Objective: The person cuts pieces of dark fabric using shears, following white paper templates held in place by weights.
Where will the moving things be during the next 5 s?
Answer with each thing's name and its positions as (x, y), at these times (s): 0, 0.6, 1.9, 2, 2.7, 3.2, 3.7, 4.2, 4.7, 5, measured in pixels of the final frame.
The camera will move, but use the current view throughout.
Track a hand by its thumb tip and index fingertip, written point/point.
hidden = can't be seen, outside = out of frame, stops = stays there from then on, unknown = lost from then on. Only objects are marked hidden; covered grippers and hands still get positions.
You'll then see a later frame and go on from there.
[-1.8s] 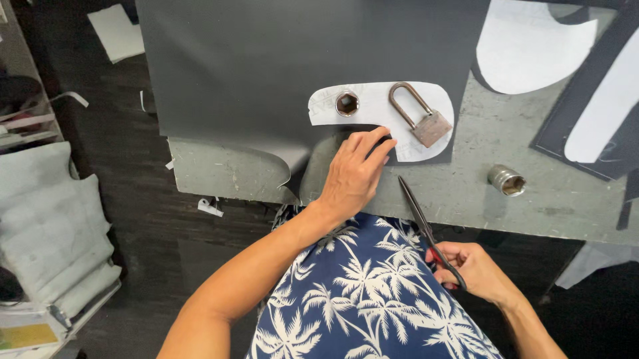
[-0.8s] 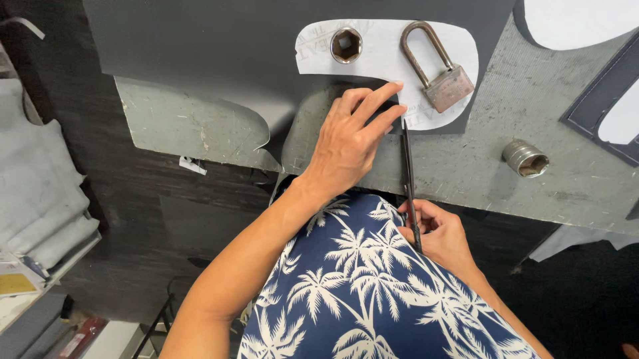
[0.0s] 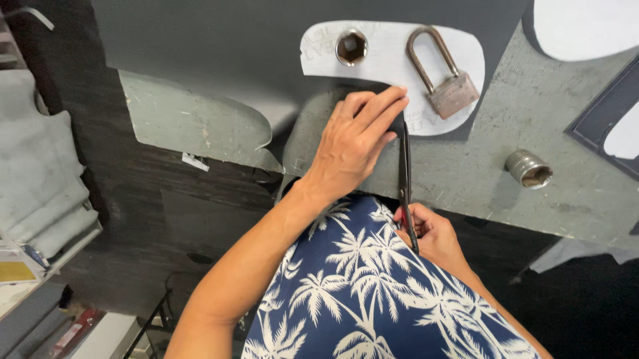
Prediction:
shears with red and black handles: (405, 184) (403, 183) (468, 146) (477, 144) (497, 110) (493, 99) (492, 89) (495, 82) (485, 79) (473, 77)
left hand: (392, 139)/(402, 100) (388, 144)/(396, 91) (410, 129)/(391, 71) (412, 126)/(389, 66) (423, 125)/(380, 63) (423, 125)/(379, 64) (390, 88)/(371, 46) (364, 77)/(374, 31) (368, 85)/(379, 34) (369, 87)/(377, 33)
right hand: (390, 233)/(395, 223) (388, 228)/(392, 216) (481, 202)/(480, 192) (496, 197)/(495, 189) (532, 165)/(528, 150) (518, 147)/(522, 131) (515, 142)/(522, 124) (519, 134)/(525, 114) (508, 130)/(511, 107) (493, 129)/(506, 109)

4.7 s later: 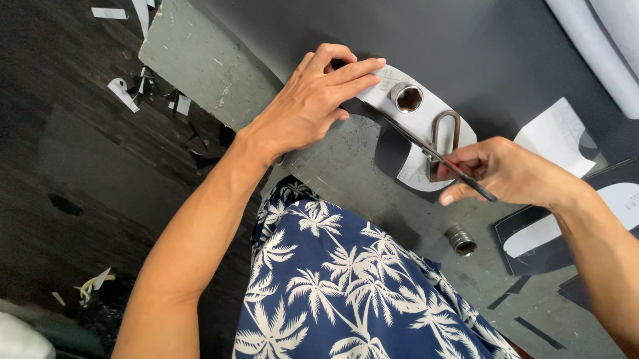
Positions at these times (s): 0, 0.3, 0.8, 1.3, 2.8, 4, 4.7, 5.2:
shears with red and black handles: (432, 154) (427, 149) (413, 151) (353, 193) (301, 186) (349, 189) (332, 215) (316, 195)
left hand: (345, 115)/(378, 80) (345, 117)/(376, 79) (346, 110)/(373, 79) (342, 114)/(387, 109) (355, 119)/(392, 139) (366, 119)/(377, 130) (393, 144)/(417, 146) (397, 173)/(421, 187)
right hand: (437, 201)/(439, 181) (430, 197)/(437, 182) (415, 200)/(422, 184) (336, 229)/(339, 214) (269, 208)/(269, 197) (332, 228)/(335, 214) (310, 250)/(319, 235) (287, 197)/(278, 191)

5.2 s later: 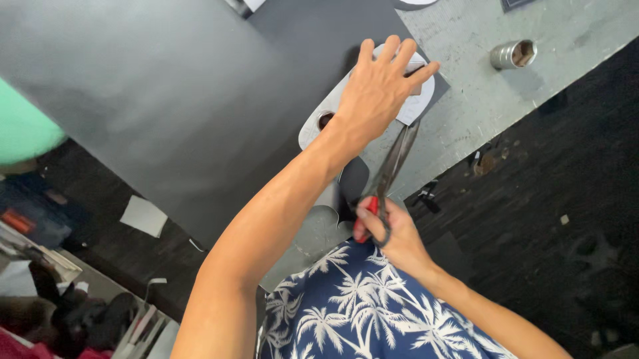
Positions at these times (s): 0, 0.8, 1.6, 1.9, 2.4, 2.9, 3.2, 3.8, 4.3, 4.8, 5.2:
shears with red and black handles: (382, 184) (364, 170) (355, 173) (354, 175) (353, 176) (362, 172) (371, 168) (393, 156) (419, 141) (421, 129) (431, 118)
left hand: (407, 86)/(436, 59) (392, 97)/(422, 72) (389, 103)/(416, 73) (389, 107)/(418, 73) (388, 106)/(415, 75) (384, 109)/(417, 77) (379, 117)/(415, 80) (377, 104)/(415, 55) (380, 99)/(407, 28) (361, 101)/(377, 33) (370, 95)/(383, 43)
right hand: (360, 213)/(358, 214) (339, 180)/(337, 185) (334, 177)/(332, 184) (334, 178)/(332, 185) (333, 178)/(332, 187) (338, 181)/(338, 187) (345, 183)/(346, 191) (368, 178)/(369, 182) (396, 174)/(406, 176) (409, 167)/(424, 166) (422, 158)/(434, 152)

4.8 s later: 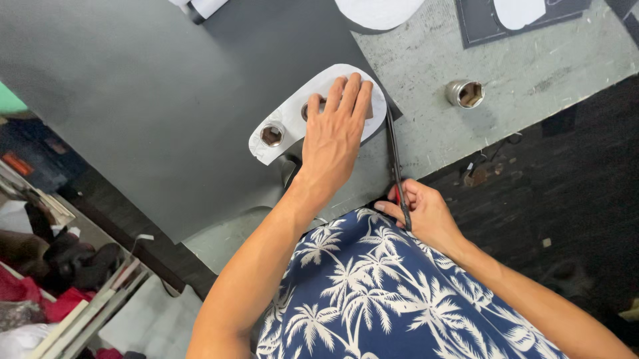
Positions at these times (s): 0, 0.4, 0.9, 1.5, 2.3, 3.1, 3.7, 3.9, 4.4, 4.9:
shears with red and black handles: (396, 172) (407, 163) (418, 152) (417, 139) (420, 115) (428, 78) (429, 35) (433, 27) (416, 18) (387, 19)
chrome hex socket: (272, 134) (272, 134) (272, 134) (272, 134) (272, 134) (272, 134) (272, 134) (272, 134) (259, 140) (267, 148)
left hand: (340, 138)/(363, 79) (350, 134)/(368, 89) (350, 138)/(366, 89) (340, 142)/(324, 89) (341, 137)/(324, 85) (346, 137)/(328, 84) (346, 136)/(312, 101) (293, 134)/(247, 130) (304, 126)/(268, 125) (302, 127)/(269, 130)
right hand: (379, 207)/(393, 207) (392, 200)/(405, 195) (408, 195)/(421, 187) (413, 185)/(431, 174) (425, 167)/(450, 155) (440, 129)/(469, 103) (466, 74)/(491, 26) (477, 63)/(499, 13) (459, 54)/outside (430, 48)/outside

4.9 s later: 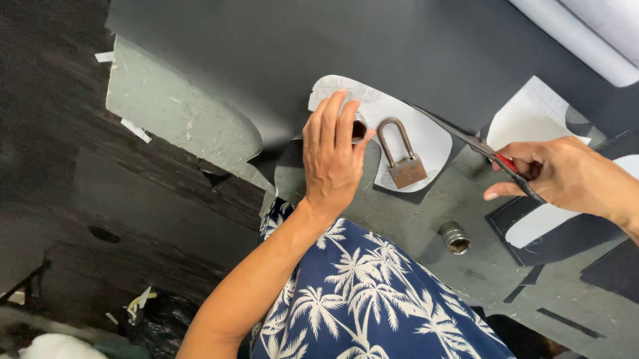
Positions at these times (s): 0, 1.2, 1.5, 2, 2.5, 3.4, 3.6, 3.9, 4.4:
shears with red and black handles: (480, 148) (438, 115) (430, 103) (434, 85) (460, 47) outside outside outside outside
chrome hex socket: (355, 129) (362, 138) (363, 135) (366, 135) (369, 130) (376, 130) (375, 130) (371, 124) hidden
left hand: (371, 133)/(355, 102) (376, 134)/(362, 117) (378, 131)/(361, 115) (374, 127)/(362, 113) (373, 123)/(364, 107) (377, 126)/(371, 107) (371, 126)/(369, 106) (372, 119)/(364, 101) (374, 127)/(368, 107)
right hand: (487, 199)/(507, 175) (460, 175)/(479, 138) (465, 164)/(477, 125) (477, 145)/(484, 110) (526, 102)/(522, 64) outside outside outside (553, 36)/(533, 9)

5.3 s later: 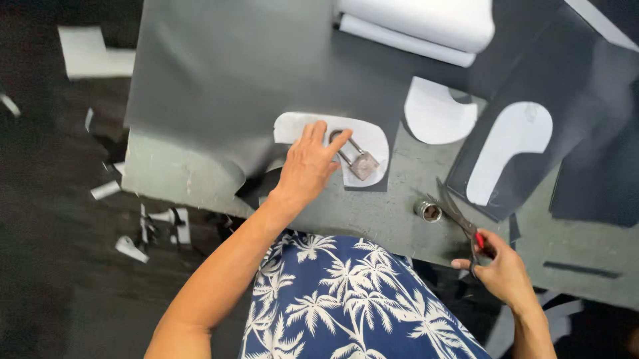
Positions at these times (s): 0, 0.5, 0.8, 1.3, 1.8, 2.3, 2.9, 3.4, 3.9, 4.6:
shears with red and black handles: (466, 226) (475, 258) stops
rusty long-shackle padlock: (357, 160) (360, 198) (380, 215) (395, 225) (404, 227) (419, 231) (466, 243) stops
chrome hex socket: hidden hidden hidden (385, 216) (382, 217) (387, 216) (405, 224) stops
L-shaped white template with fabric layer: (337, 128) (337, 128) (337, 128) (354, 145) (560, 216) (538, 254) (501, 175) (479, 175) (568, 185) (477, 113)
L-shaped white paper template: (504, 142) (504, 142) (504, 142) (504, 142) (504, 142) (504, 142) (504, 142) (501, 182) (622, 200) (518, 132)
dark fabric panel with chalk mark: (544, 90) (544, 90) (544, 90) (544, 90) (544, 90) (544, 90) (544, 90) (539, 159) (565, 149) (338, 137)
left hand: (334, 167)/(349, 131) (337, 216)/(355, 184) (353, 229)/(365, 199) (353, 225)/(366, 200) (350, 221)/(362, 197) (354, 219)/(363, 189) (413, 205)/(420, 179) (452, 194)/(433, 178) (481, 194)/(485, 167) (265, 113)/(261, 103)
right hand: (456, 263)/(479, 234) (457, 222)/(470, 209) (422, 197)/(425, 192) (377, 179)/(381, 179) (561, 206)/(567, 194) (538, 255)/(545, 232) (512, 169)/(528, 152) (483, 177)/(498, 162) (563, 196)/(574, 191) (439, 192)/(453, 157)

